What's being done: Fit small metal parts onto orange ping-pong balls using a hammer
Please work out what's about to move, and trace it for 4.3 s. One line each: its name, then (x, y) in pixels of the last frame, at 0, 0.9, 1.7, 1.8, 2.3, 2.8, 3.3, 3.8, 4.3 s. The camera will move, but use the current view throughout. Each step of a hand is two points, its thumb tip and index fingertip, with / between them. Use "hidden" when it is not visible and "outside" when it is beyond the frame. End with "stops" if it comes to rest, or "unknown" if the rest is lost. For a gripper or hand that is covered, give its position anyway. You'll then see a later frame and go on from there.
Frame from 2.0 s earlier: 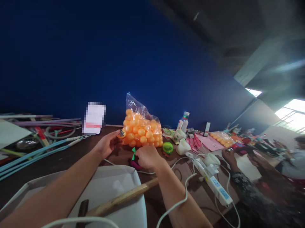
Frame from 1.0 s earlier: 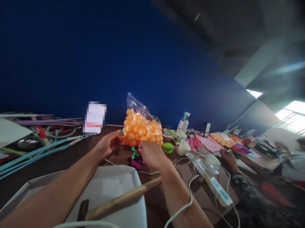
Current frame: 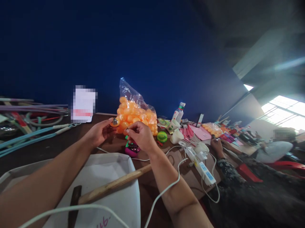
orange ball with metal fitting: (114, 123) (116, 123) (116, 122) (117, 122) (117, 122) (117, 123) (117, 123) (119, 127) (122, 128)
small metal part: (128, 130) (126, 130) (125, 128) (125, 128) (123, 131) (125, 129) (124, 125) (124, 126) hidden
left hand: (112, 120)/(114, 121) (114, 121)/(117, 120) (114, 121)/(116, 121) (114, 121)/(116, 121) (114, 121)/(116, 121) (114, 121)/(117, 121) (115, 122)/(118, 121) (117, 124)/(124, 124) (120, 127)/(126, 124)
right hand: (126, 130)/(129, 130) (125, 129)/(129, 130) (125, 127)/(126, 129) (124, 128)/(125, 129) (123, 129)/(124, 130) (124, 129)/(125, 128) (126, 127)/(124, 125) (124, 128)/(126, 128) (126, 127)/(127, 127)

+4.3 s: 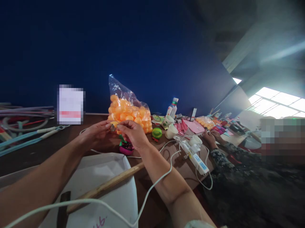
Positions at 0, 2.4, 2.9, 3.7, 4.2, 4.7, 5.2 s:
orange ball with metal fitting: (113, 127) (115, 129) (115, 129) (114, 129) (114, 130) (115, 130) (106, 122)
right hand: (118, 125)/(119, 126) (118, 127)/(119, 129) (117, 127)/(120, 130) (116, 127)/(119, 129) (115, 127)/(119, 127) (116, 127)/(119, 127) (107, 158)/(106, 153)

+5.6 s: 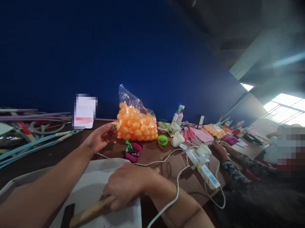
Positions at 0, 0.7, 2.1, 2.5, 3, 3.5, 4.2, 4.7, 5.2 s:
wooden-handled hammer: (112, 199) (133, 135) (133, 132) (131, 133) (130, 133) stops
left hand: (111, 126)/(116, 123) (110, 126)/(111, 124) stops
right hand: (112, 207)/(113, 201) (130, 138)/(130, 141) (134, 135)/(131, 131) (133, 136)/(130, 134) (132, 136)/(130, 134) (132, 137)/(129, 134) (133, 136)/(130, 134) (133, 137)/(130, 133) (131, 138)/(127, 137)

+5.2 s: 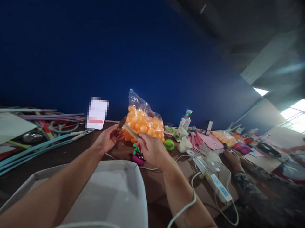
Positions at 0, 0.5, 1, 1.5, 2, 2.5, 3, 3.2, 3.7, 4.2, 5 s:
orange ball with metal fitting: (120, 129) (120, 128) (120, 128) (118, 127) (117, 127) (118, 126) (123, 129) (125, 130) (126, 131) stops
wooden-handled hammer: (137, 137) (115, 202) (117, 206) stops
left hand: (117, 126)/(119, 125) (117, 126)/(119, 125) (116, 126)/(118, 125) (116, 125)/(117, 125) (117, 125)/(117, 125) (116, 125)/(119, 124) (120, 127)/(125, 125) (122, 128)/(127, 127) (124, 129)/(128, 129) unknown
right hand: (140, 141)/(136, 140) (114, 213)/(112, 204) (125, 149)/(122, 151) (122, 144)/(122, 144) (123, 145)/(122, 144) (126, 135)/(124, 135) (128, 131)/(129, 130) (129, 131)/(130, 130) (129, 131)/(131, 130) stops

